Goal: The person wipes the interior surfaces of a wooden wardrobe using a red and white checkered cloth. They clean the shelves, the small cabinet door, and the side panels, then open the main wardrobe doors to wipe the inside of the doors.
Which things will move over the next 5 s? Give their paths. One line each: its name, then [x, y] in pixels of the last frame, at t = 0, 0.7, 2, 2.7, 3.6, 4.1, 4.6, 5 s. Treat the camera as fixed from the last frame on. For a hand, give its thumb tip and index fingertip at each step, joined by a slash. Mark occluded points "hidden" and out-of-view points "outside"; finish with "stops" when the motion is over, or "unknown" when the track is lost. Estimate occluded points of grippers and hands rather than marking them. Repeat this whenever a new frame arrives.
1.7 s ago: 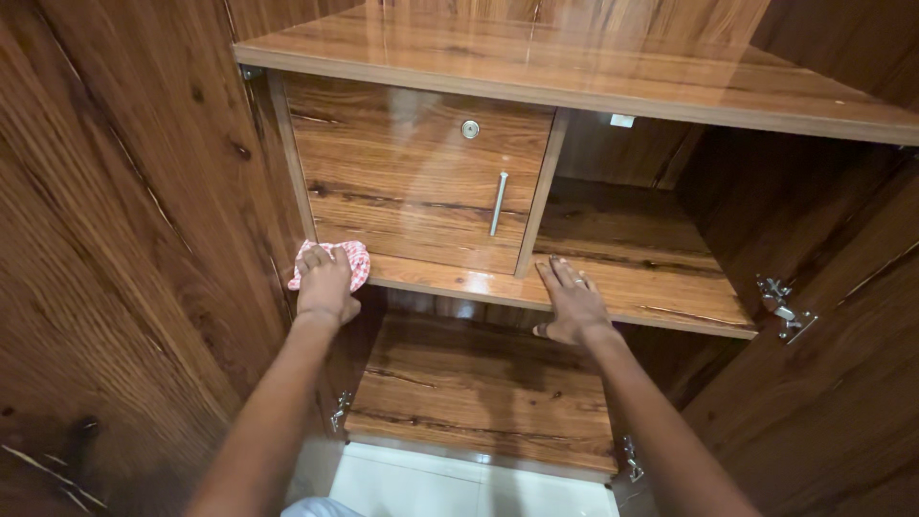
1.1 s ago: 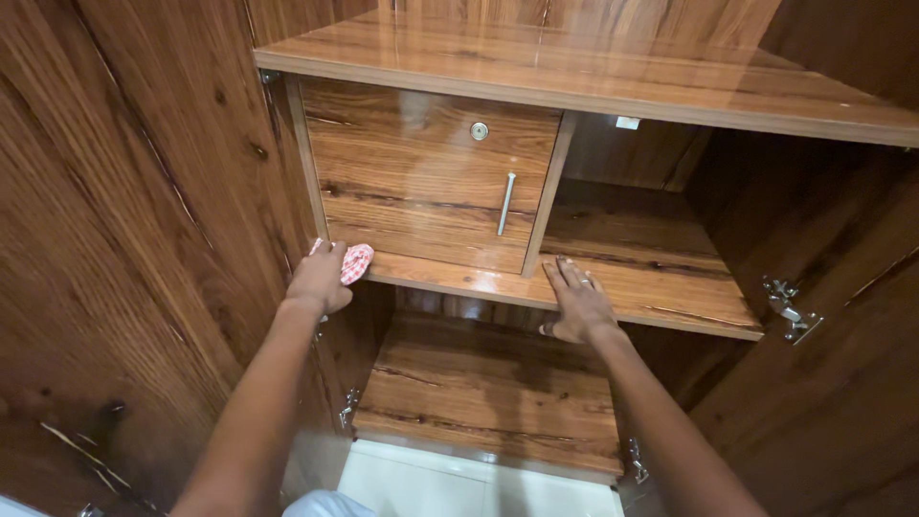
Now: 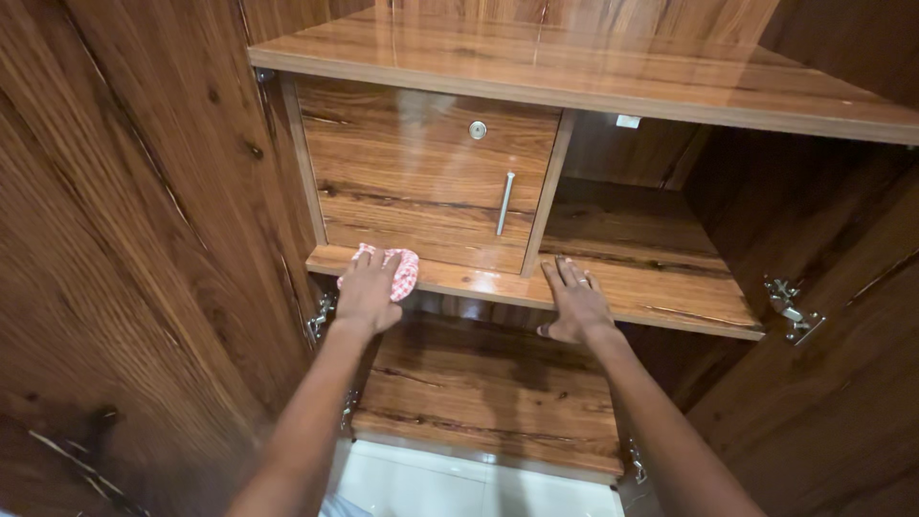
red and white checkered cloth: [388, 270] [446, 283] [492, 291] [428, 281] [340, 262] [344, 269] [417, 280] [492, 291]
left hand: [390, 307]/[396, 255] [446, 320]/[453, 270] [480, 323]/[495, 272] [414, 315]/[434, 260] [341, 301]/[344, 253] [354, 303]/[350, 260] [429, 313]/[423, 268] [497, 326]/[494, 279]

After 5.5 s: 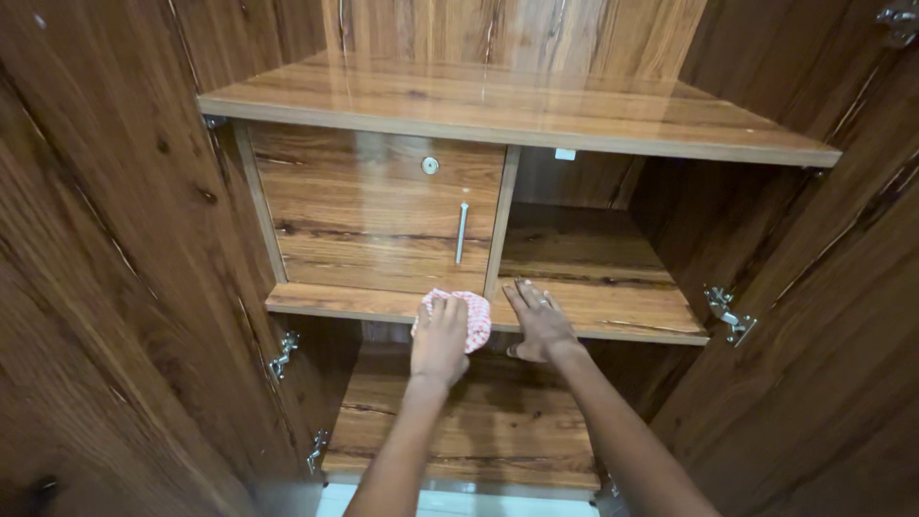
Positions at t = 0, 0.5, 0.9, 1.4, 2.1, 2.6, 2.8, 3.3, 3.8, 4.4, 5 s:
red and white checkered cloth: [458, 317] [389, 309] [332, 299] [312, 298] [398, 307] [461, 314] [477, 317] [472, 314] [424, 313] [358, 307] [310, 297]
left hand: [453, 346]/[457, 299] [388, 346]/[388, 295] [337, 336]/[331, 288] [312, 331]/[307, 289] [414, 343]/[401, 299] [467, 348]/[460, 308] [481, 349]/[476, 308] [469, 346]/[475, 301] [417, 347]/[429, 296] [352, 341]/[360, 290] [308, 335]/[306, 287]

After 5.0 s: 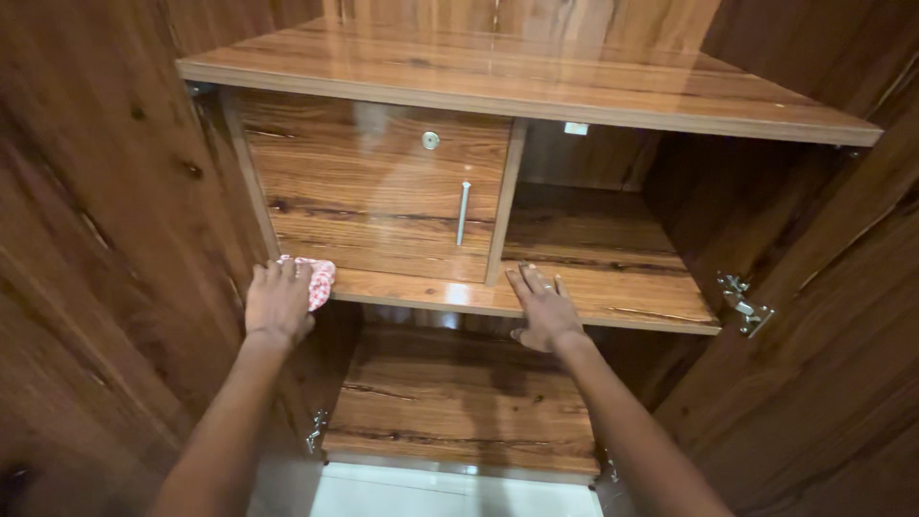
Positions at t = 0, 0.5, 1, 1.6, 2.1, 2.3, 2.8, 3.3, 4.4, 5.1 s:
red and white checkered cloth: [306, 280] [319, 288] [402, 292] [477, 305] [452, 309] [404, 302] [300, 287] [313, 290] [453, 300] [516, 312]
left hand: [305, 318]/[301, 270] [341, 327]/[323, 274] [414, 327]/[402, 284] [486, 344]/[478, 285] [436, 329]/[453, 286] [388, 328]/[403, 283] [293, 304]/[287, 278] [329, 334]/[310, 284] [461, 339]/[444, 289] [519, 352]/[514, 304]
right hand: [515, 338]/[511, 268] [511, 342]/[513, 270] [509, 340]/[514, 269] [516, 339]/[513, 269] [516, 334]/[515, 270] [516, 333]/[514, 271] [514, 333]/[513, 271] [509, 338]/[510, 272] [512, 339]/[511, 271] [547, 288]/[531, 255]

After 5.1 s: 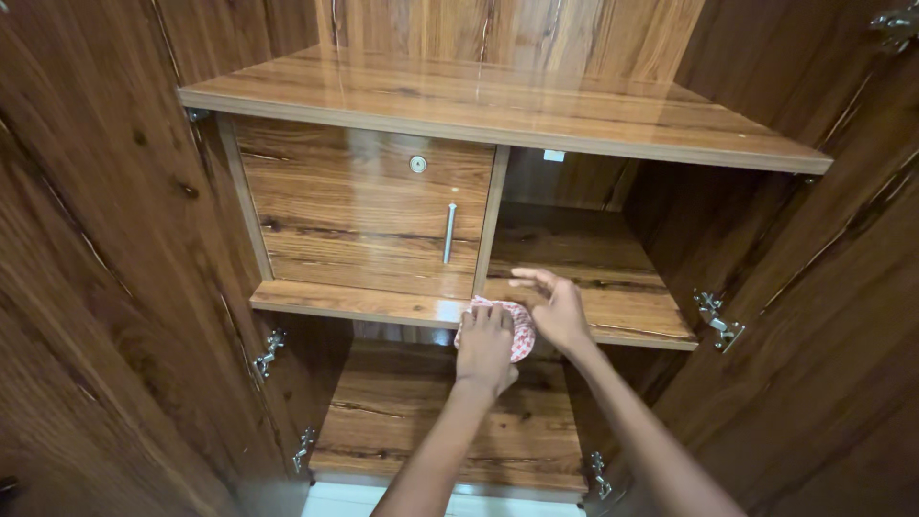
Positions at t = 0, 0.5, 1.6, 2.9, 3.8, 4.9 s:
red and white checkered cloth: [501, 327] [526, 328] [534, 333] [517, 302] [516, 303] [516, 310]
small wooden cabinet door with lock: [363, 210] [363, 210] [363, 210] [372, 216] [352, 240] [151, 304]
left hand: [503, 367]/[499, 319] [532, 319]/[527, 331] [532, 315]/[532, 306] [461, 221]/[461, 242] [467, 301]/[419, 283] [119, 409]/outside
right hand: [531, 305]/[516, 272] [563, 314]/[568, 286] [529, 329]/[548, 299] [481, 312]/[492, 277] [488, 321]/[493, 287] [493, 325]/[496, 293]

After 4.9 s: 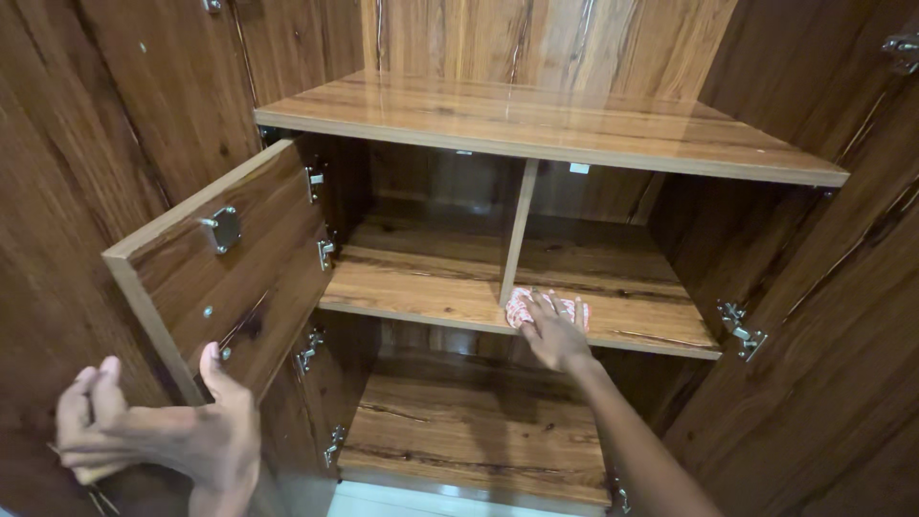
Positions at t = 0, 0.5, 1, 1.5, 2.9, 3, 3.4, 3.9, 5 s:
red and white checkered cloth: [544, 310] [546, 312] [305, 278] [215, 237] [251, 261] [238, 260] [242, 260] [241, 278] [230, 294]
left hand: [213, 366]/[125, 373] [185, 285]/[135, 211] [143, 250]/[145, 232] [123, 258]/[128, 229] [132, 266]/[150, 232] [131, 267]/[150, 233] [132, 265]/[150, 232] [131, 264]/[150, 232] [124, 268]/[144, 235]
right hand: [523, 324]/[526, 294] [527, 325]/[526, 306] [310, 304]/[311, 267] [213, 260]/[208, 208] [253, 270]/[251, 224] [240, 267]/[235, 217] [260, 269]/[246, 219] [253, 273]/[227, 231] [246, 302]/[228, 253]

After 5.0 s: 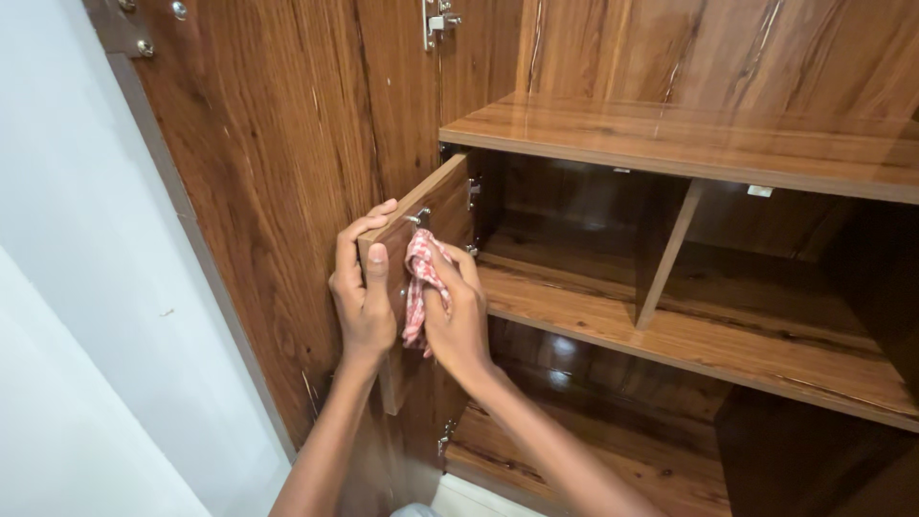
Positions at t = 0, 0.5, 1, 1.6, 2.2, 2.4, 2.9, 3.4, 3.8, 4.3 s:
red and white checkered cloth: [422, 276] [407, 222] [436, 178] [453, 208] [447, 227] [442, 218] [455, 202] [461, 197] [454, 212] [446, 219]
small wooden cabinet door with lock: [419, 274] [420, 267] [415, 264] [430, 275] [430, 293] [424, 293] [426, 292] [426, 291] stops
left hand: [376, 243]/[382, 221] [378, 239]/[380, 216] [385, 242]/[386, 218] [428, 247]/[397, 219] [431, 232]/[420, 227] [440, 226]/[413, 253] [433, 228]/[393, 262] [430, 230]/[393, 263] stops
right hand: [432, 284]/[425, 242] [410, 240]/[399, 197] [460, 192]/[432, 159] [456, 199]/[427, 175] [445, 227]/[417, 192] [443, 225]/[414, 187] [463, 212]/[431, 173] [473, 198]/[435, 171] [458, 213]/[424, 183] [446, 226]/[416, 187]

